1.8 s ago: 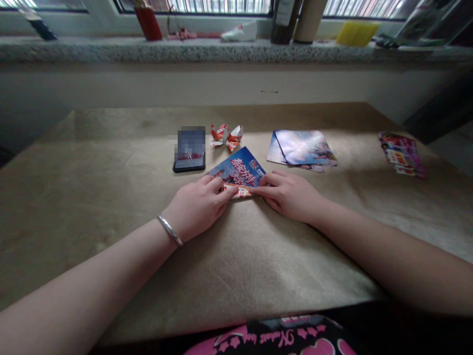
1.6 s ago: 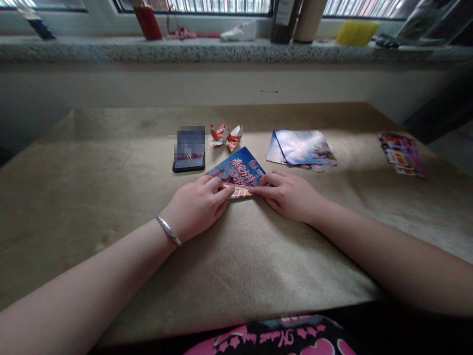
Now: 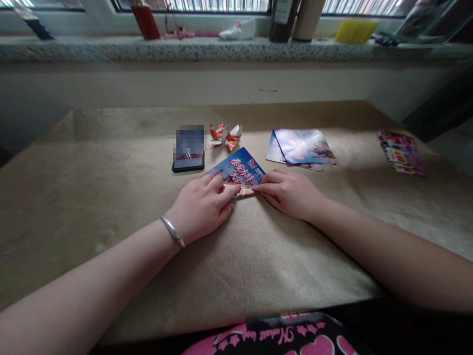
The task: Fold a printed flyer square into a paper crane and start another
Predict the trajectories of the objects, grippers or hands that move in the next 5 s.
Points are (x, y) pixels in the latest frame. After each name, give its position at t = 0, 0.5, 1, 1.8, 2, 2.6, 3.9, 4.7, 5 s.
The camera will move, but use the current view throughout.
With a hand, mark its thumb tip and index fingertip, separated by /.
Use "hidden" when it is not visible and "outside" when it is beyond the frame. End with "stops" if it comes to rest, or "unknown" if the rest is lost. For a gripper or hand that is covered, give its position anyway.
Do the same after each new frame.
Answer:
left hand: (234, 203)/(239, 189) (237, 208)/(241, 190) (239, 209)/(248, 191) (240, 212)/(247, 190) stops
right hand: (262, 193)/(254, 192) (263, 193)/(260, 194) (271, 190)/(265, 194) (270, 195)/(258, 195) (273, 195)/(262, 195) (284, 189)/(271, 194) (287, 185)/(277, 191) (270, 196)/(253, 197) (267, 198)/(247, 198)

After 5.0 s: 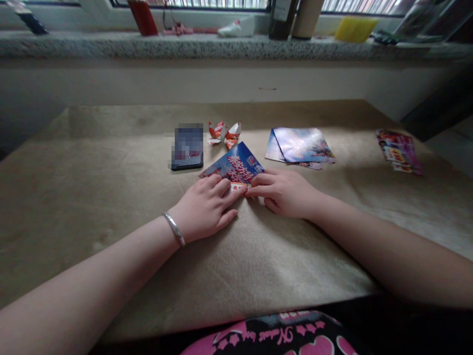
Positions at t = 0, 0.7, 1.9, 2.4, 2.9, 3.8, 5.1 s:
left hand: (237, 212)/(243, 190) (237, 208)/(250, 192) (225, 203)/(234, 201) (220, 202)/(223, 206) (214, 205)/(215, 211) (226, 205)/(236, 201) (216, 203)/(217, 208)
right hand: (265, 197)/(246, 196) (265, 195)/(243, 196) (265, 199)/(244, 198) (268, 198)/(246, 197) (268, 198)/(246, 197) (265, 199)/(245, 197) (293, 184)/(286, 194)

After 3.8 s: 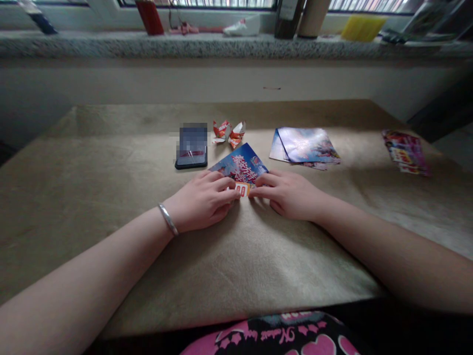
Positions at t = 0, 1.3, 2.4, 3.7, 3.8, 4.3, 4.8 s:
blue and red folded flyer square: (243, 172) (244, 174) (245, 174) (258, 189) (258, 189) (256, 187) (251, 192)
left hand: (229, 203)/(239, 199) (219, 201)/(219, 206) (222, 200)/(226, 203) (228, 193)/(237, 197) (226, 194)/(236, 197) (230, 196)/(243, 194) (231, 197)/(241, 185)
right hand: (268, 198)/(248, 196) (297, 184)/(289, 194) (276, 193)/(267, 198) (282, 183)/(264, 180) (281, 185)/(264, 183) (277, 187)/(264, 185) (268, 203)/(256, 201)

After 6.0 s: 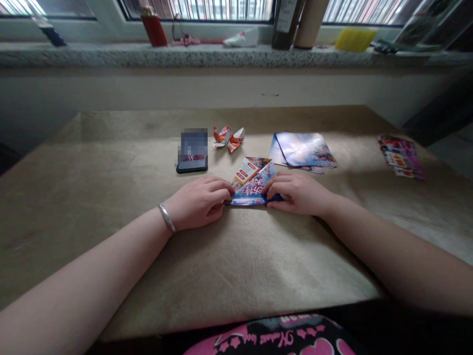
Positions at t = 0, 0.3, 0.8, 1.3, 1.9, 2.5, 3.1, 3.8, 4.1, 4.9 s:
left hand: (222, 203)/(232, 203) (223, 204)/(231, 203) (228, 202)/(240, 198) (227, 202)/(242, 194) (227, 206)/(241, 197) (230, 209)/(246, 197) (231, 208)/(247, 198) (230, 209)/(243, 200) stops
right hand: (268, 206)/(269, 203) (274, 202)/(274, 202) (274, 192)/(281, 198) (272, 186)/(279, 189) (274, 184)/(284, 190) (275, 179)/(277, 180) (256, 191)/(261, 191) stops

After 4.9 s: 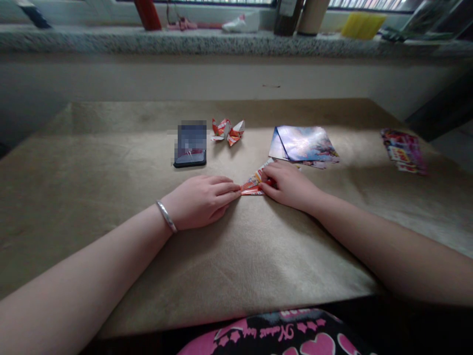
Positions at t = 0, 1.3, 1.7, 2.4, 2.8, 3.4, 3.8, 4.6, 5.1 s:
blue and red folded flyer square: (258, 179) (259, 179) (261, 180) (257, 172) (258, 169) (258, 169) (258, 169) stops
right hand: (261, 185)/(265, 186) (260, 186)/(262, 186) (263, 184)/(263, 185) (260, 193)/(251, 193) (263, 194)/(253, 193) (261, 199)/(248, 196) (259, 201)/(244, 196) (270, 192)/(253, 194) (279, 185)/(260, 191)

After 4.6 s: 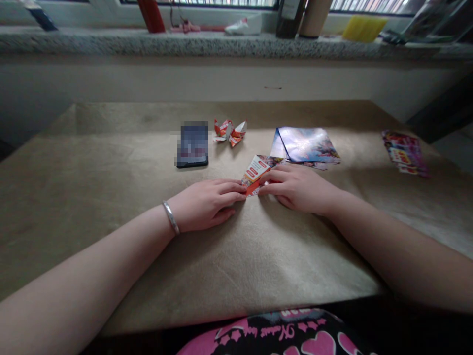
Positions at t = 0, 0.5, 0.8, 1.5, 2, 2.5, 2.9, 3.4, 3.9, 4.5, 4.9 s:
left hand: (233, 210)/(249, 200) (233, 210)/(249, 201) (234, 210)/(249, 201) (234, 210)/(248, 201) (233, 209)/(248, 202) (232, 209)/(247, 201) (232, 209)/(247, 202) (239, 205)/(249, 199) (240, 204)/(249, 200) (231, 205)/(239, 207) (227, 202)/(235, 206)
right hand: (273, 193)/(256, 194) (282, 186)/(263, 192) (286, 185)/(272, 193) (293, 183)/(279, 191) (294, 183)/(283, 191) (297, 182)/(288, 191) (299, 181)/(292, 191) (270, 194)/(253, 195) (271, 196)/(254, 196) stops

